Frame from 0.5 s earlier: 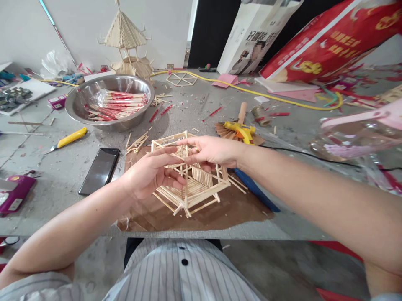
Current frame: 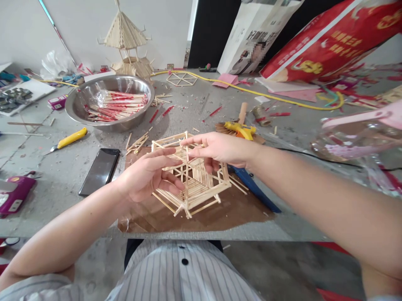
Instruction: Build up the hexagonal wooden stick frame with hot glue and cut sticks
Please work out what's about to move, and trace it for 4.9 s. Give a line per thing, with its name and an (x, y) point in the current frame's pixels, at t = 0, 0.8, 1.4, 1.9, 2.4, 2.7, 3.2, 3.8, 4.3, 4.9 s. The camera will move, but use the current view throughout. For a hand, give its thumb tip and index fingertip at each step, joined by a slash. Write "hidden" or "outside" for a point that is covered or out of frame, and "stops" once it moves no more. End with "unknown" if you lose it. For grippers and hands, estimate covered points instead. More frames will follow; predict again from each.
yellow hot glue gun: (241, 130) (242, 131) (255, 121) (283, 114) (238, 143) (231, 147) (225, 146) (229, 147) (230, 145) (225, 145)
left hand: (179, 162)/(181, 148) (124, 97)/(130, 93) (141, 110)/(143, 109) (150, 121)/(151, 121) stops
right hand: (185, 155)/(178, 144) (240, 137)/(248, 143) (249, 133)/(253, 132) (263, 139)/(258, 137) (241, 159)/(240, 162) (231, 161)/(228, 162) (226, 162)/(220, 158) (229, 162)/(223, 160) (229, 159)/(221, 156) (224, 158)/(225, 161)

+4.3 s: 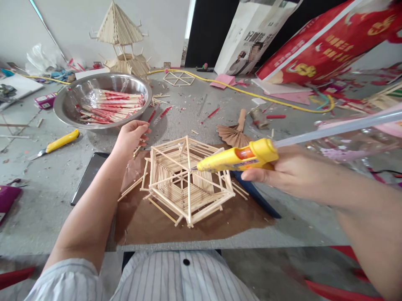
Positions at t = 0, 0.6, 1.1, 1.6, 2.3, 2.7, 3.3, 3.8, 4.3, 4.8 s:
right hand: (238, 172)/(226, 165) (234, 171)/(231, 170) (243, 175)/(236, 174) (238, 171)/(231, 171) (235, 172)/(236, 176) (243, 173)/(240, 175) (236, 177)/(232, 177) (239, 176)/(233, 176) (241, 175)/(232, 173) (236, 177)/(227, 173)

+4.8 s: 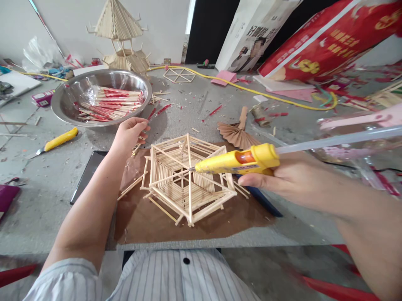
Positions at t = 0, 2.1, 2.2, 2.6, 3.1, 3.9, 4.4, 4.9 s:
hexagonal wooden stick frame: (189, 176) (189, 176) (189, 176) (189, 176) (186, 178) (189, 171) (188, 163) (186, 161)
yellow hot glue gun: (240, 161) hidden (247, 139) (254, 147) stops
left hand: (148, 124)/(148, 124) (133, 138)/(133, 136) (130, 145)/(131, 142) (135, 162)/(137, 157) (143, 172)/(146, 169) (138, 159)/(141, 156) (130, 153)/(138, 149) (148, 171)/(146, 169)

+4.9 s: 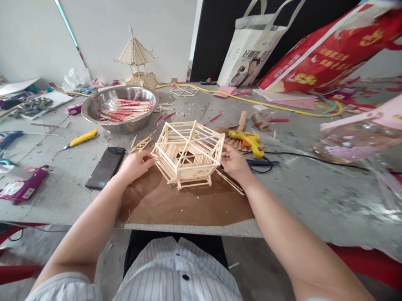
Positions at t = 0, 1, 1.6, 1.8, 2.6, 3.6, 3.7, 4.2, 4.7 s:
hexagonal wooden stick frame: (188, 155) (187, 153) (187, 152) (187, 152) (187, 153) (183, 145) stops
left hand: (153, 161)/(153, 161) (152, 163)/(148, 153) (144, 169)/(143, 171) (141, 169)/(142, 170) (140, 163)/(144, 155) (140, 157)/(143, 150) (142, 157)/(143, 150) (147, 166)/(139, 172) (160, 176)/(162, 178)
right hand: (218, 157)/(215, 147) (217, 156)/(214, 151) (226, 155)/(222, 154) (216, 167)/(219, 170) (203, 186)/(204, 180) (196, 174)/(196, 163) (195, 175)/(196, 164) (211, 156)/(212, 147) (206, 156)/(213, 138)

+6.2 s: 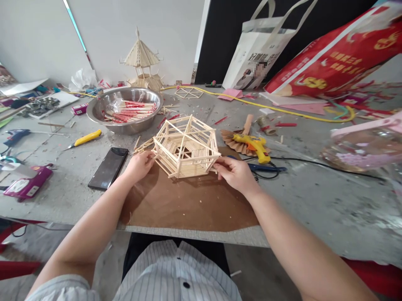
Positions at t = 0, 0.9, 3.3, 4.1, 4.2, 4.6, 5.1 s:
hexagonal wooden stick frame: (187, 149) (186, 149) (190, 159) (192, 160) (192, 160) (189, 156) (186, 152)
steel bowl of wrapped chopsticks: (125, 110) (125, 108) (83, 114) stops
wooden stick pagoda model: (143, 65) (143, 65) (146, 67) (147, 69) (147, 69) (152, 70) (164, 74)
left hand: (154, 160)/(155, 155) (137, 116)/(145, 124) (156, 88)/(154, 86) (130, 88)/(145, 88) (133, 87)/(146, 88) (150, 88)/(162, 93) (162, 96)/(174, 104)

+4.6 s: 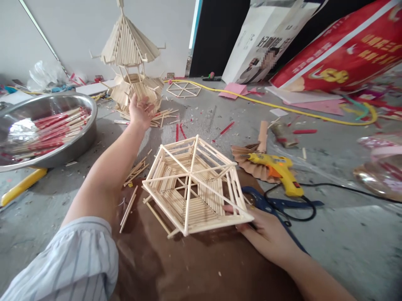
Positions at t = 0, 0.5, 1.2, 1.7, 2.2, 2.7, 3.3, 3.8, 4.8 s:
hexagonal wooden stick frame: (192, 186) (189, 186) (189, 187) (188, 189) (191, 196) (187, 196) (186, 193) (185, 190) (183, 188)
wooden stick pagoda model: (132, 67) (149, 76) (152, 84) (156, 95) (156, 95) (156, 95) (156, 95) (157, 82) (157, 74)
left hand: (132, 92)/(149, 98) (149, 108)/(168, 118) (139, 145)/(139, 145) (113, 194)/(116, 182) (146, 215)/(151, 207) (165, 235)/(167, 237) (93, 185)/(101, 176) (143, 141)/(147, 137) (150, 126)/(151, 129)
right hand: (236, 218)/(227, 221) (233, 218)/(224, 218) (232, 218)/(225, 217) (229, 223)/(220, 217) (227, 222)/(221, 217) (226, 229)/(221, 226) (227, 228)/(219, 227) (227, 226)/(220, 228) (226, 223)/(222, 228)

